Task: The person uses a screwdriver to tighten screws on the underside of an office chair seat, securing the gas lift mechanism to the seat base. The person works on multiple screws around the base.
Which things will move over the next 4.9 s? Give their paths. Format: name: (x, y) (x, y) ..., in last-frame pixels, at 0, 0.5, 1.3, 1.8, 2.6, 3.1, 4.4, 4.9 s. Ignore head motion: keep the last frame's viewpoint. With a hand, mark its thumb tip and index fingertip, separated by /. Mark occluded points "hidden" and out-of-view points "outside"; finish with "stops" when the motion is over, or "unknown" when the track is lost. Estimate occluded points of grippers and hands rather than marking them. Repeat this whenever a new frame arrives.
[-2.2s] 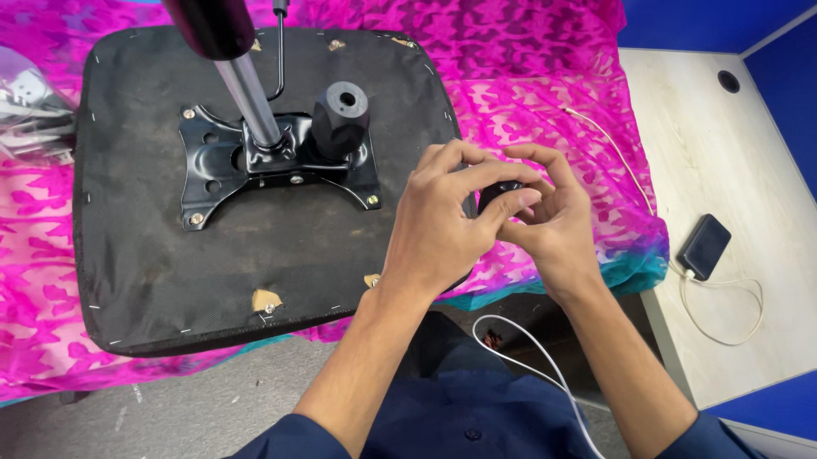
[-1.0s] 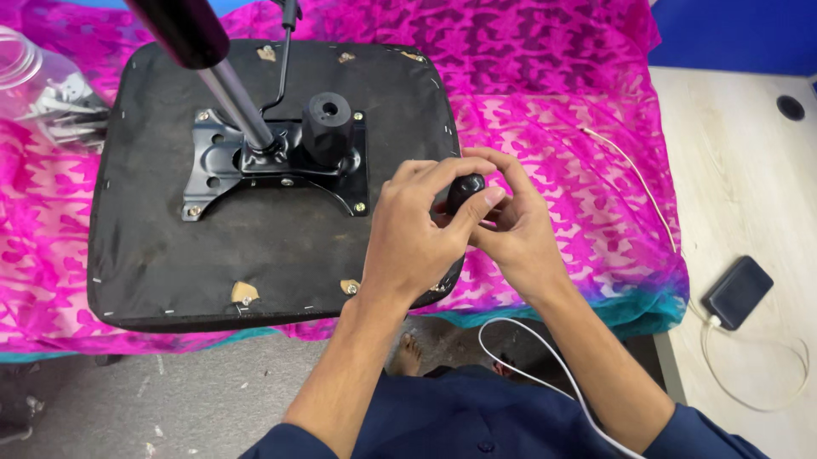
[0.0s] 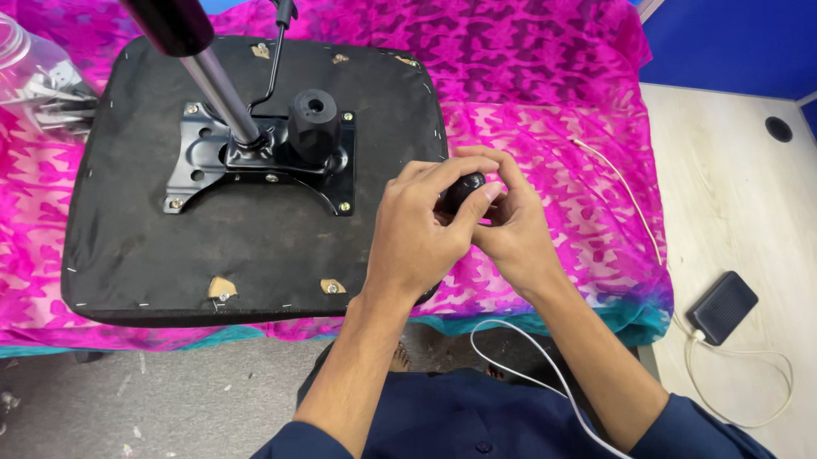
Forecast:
black-handled screwdriver: (465, 191) (482, 208) (465, 219) (477, 208) (440, 183) (418, 190) (428, 191) (432, 190)
left hand: (491, 192)/(492, 167) (519, 217)/(512, 177) (515, 224)/(498, 197) (514, 216)/(505, 169) (450, 186)/(455, 149) (438, 192)/(430, 176) (447, 193)/(440, 163) (456, 193)/(446, 176)
right hand: (452, 220)/(463, 156) (451, 209)/(472, 163) (441, 236)/(461, 170) (445, 218)/(457, 169) (419, 211)/(416, 202) (418, 212)/(410, 180) (414, 197)/(402, 194) (412, 206)/(408, 208)

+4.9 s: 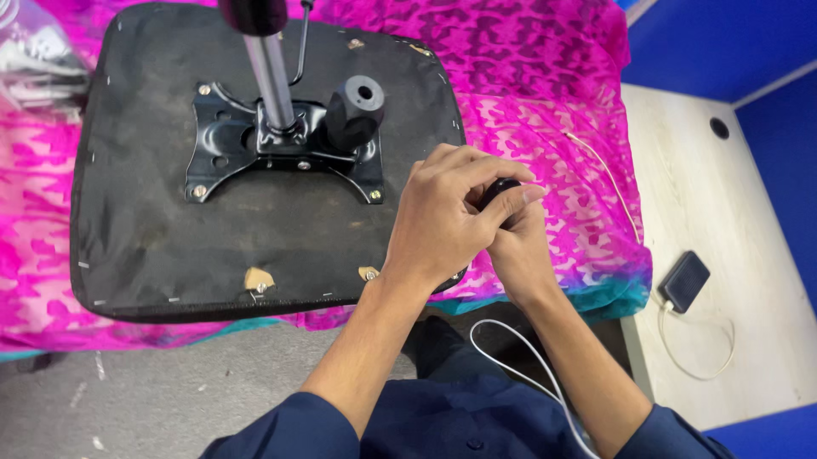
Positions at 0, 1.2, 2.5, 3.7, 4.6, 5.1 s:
black-handled screwdriver: (498, 193) (524, 195) (552, 211) (536, 204) (536, 211) (545, 206)
left hand: (536, 197)/(522, 180) (551, 197)/(559, 172) (598, 223)/(594, 199) (561, 211)/(565, 183) (575, 222)/(581, 186) (573, 216)/(578, 185)
right hand: (466, 206)/(463, 208) (509, 214)/(506, 177) (513, 213)/(505, 205) (509, 221)/(506, 189) (515, 236)/(507, 207) (515, 235)/(521, 190)

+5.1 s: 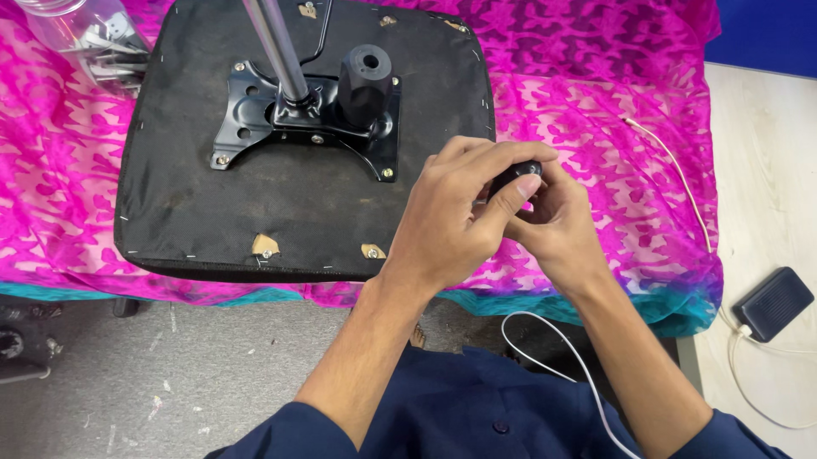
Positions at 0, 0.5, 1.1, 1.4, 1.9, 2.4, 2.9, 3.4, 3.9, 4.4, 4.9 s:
black-handled screwdriver: (514, 177) (515, 182) (512, 192) (514, 192) (518, 189) (518, 190) (514, 198) (521, 197) (494, 192) (511, 188) (508, 193)
left hand: (534, 185)/(544, 150) (545, 188)/(547, 155) (552, 203)/(551, 164) (552, 200)/(552, 154) (534, 201)/(551, 164) (552, 202)/(548, 156) (552, 207)/(549, 174) (534, 207)/(547, 172) (520, 200)/(526, 173) (531, 197)/(544, 159) (545, 202)/(543, 171)
right hand: (489, 212)/(499, 163) (499, 212)/(511, 169) (501, 222)/(498, 180) (494, 222)/(501, 183) (490, 231)/(500, 177) (499, 221)/(505, 183) (491, 231)/(489, 209) (482, 217)/(507, 182) (482, 227)/(483, 199) (483, 219)/(500, 191) (483, 227)/(482, 204)

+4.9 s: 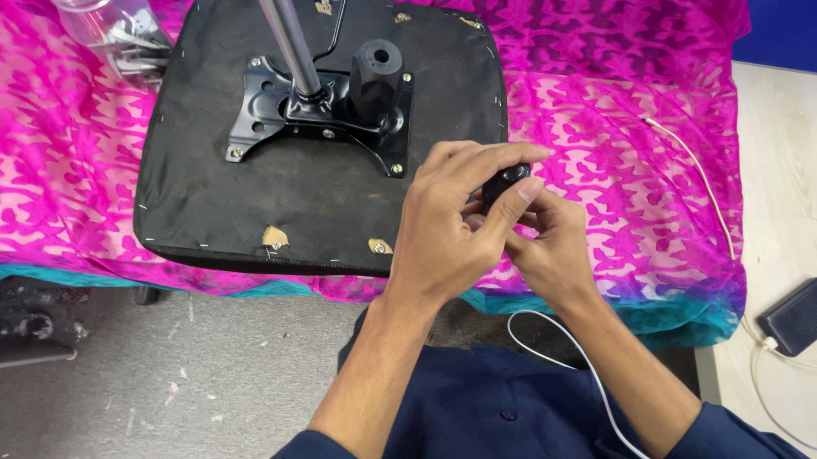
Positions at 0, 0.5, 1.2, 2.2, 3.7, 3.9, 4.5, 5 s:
black-handled screwdriver: (506, 182) (502, 178) (500, 173) (481, 160) (514, 163) (503, 168) (520, 171) (509, 171)
left hand: (537, 188)/(538, 158) (535, 178)/(533, 145) (513, 175)/(518, 145) (494, 151)/(501, 126) (522, 158)/(535, 135) (523, 157)/(541, 141) (542, 179)/(545, 146) (527, 164)/(548, 147)
right hand: (483, 217)/(483, 195) (487, 214)/(486, 197) (482, 202)/(479, 175) (473, 186)/(483, 163) (495, 174)/(490, 173) (498, 203)/(482, 166) (504, 168)/(499, 172) (503, 170)/(483, 163)

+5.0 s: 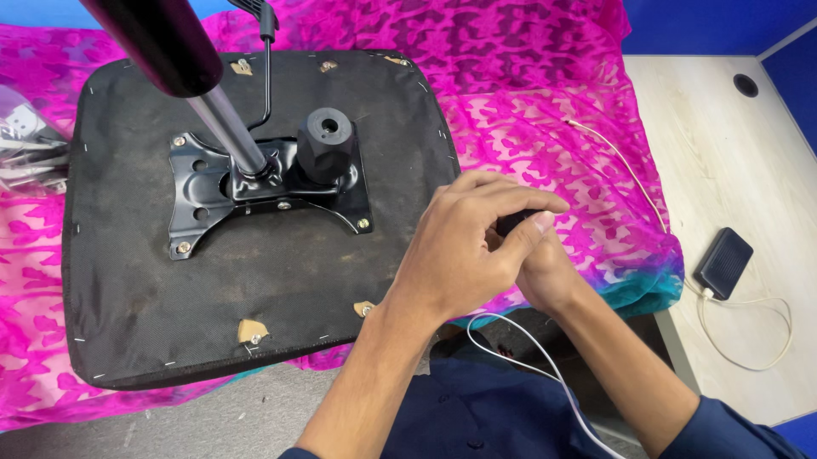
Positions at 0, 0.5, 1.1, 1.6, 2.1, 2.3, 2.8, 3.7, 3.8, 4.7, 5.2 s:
black-handled screwdriver: (516, 223) (532, 219) (528, 221) (527, 219) (518, 216) (522, 216) (531, 221) (516, 219) (516, 217) (515, 227) (512, 218)
left hand: (546, 226)/(562, 206) (570, 239)/(559, 200) (557, 223)/(572, 203) (563, 234)/(555, 200) (544, 217)/(558, 196) (536, 231)/(548, 204) (566, 239)/(568, 201) (542, 226)/(561, 195) (538, 222)/(556, 192) (542, 229)/(565, 206) (564, 244)/(547, 197)
right hand: (501, 217)/(475, 208) (501, 210)/(495, 222) (502, 219)/(479, 209) (504, 206)/(493, 192) (488, 222)/(481, 220) (494, 206)/(492, 215) (510, 220)/(489, 209) (493, 245)/(479, 217) (486, 242)/(480, 227) (489, 218)/(468, 212) (487, 210)/(483, 191)

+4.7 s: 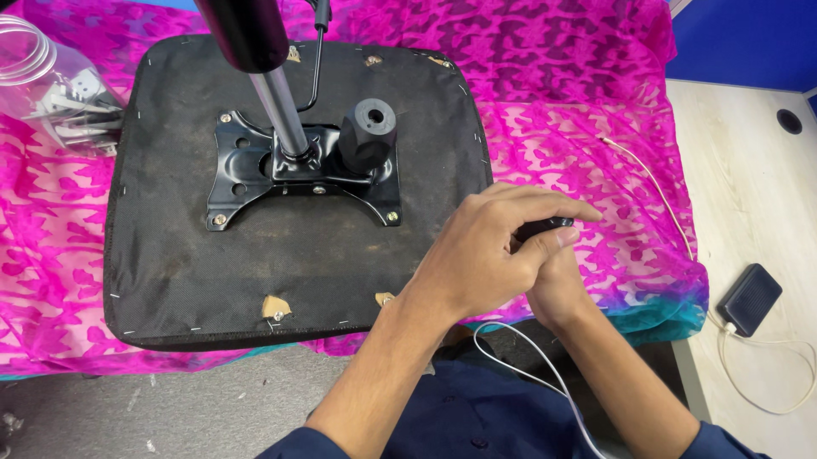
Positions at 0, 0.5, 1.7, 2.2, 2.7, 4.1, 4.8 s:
left hand: (572, 232)/(597, 212) (594, 248)/(579, 201) (612, 256)/(605, 223) (597, 255)/(600, 218) (575, 252)/(568, 230) (596, 246)/(581, 214) (572, 221)/(596, 206)
right hand: (514, 219)/(493, 212) (513, 211)/(509, 193) (532, 222)/(516, 208) (536, 229)/(501, 222) (509, 241)/(487, 229) (530, 232)/(490, 219) (532, 216)/(505, 203)

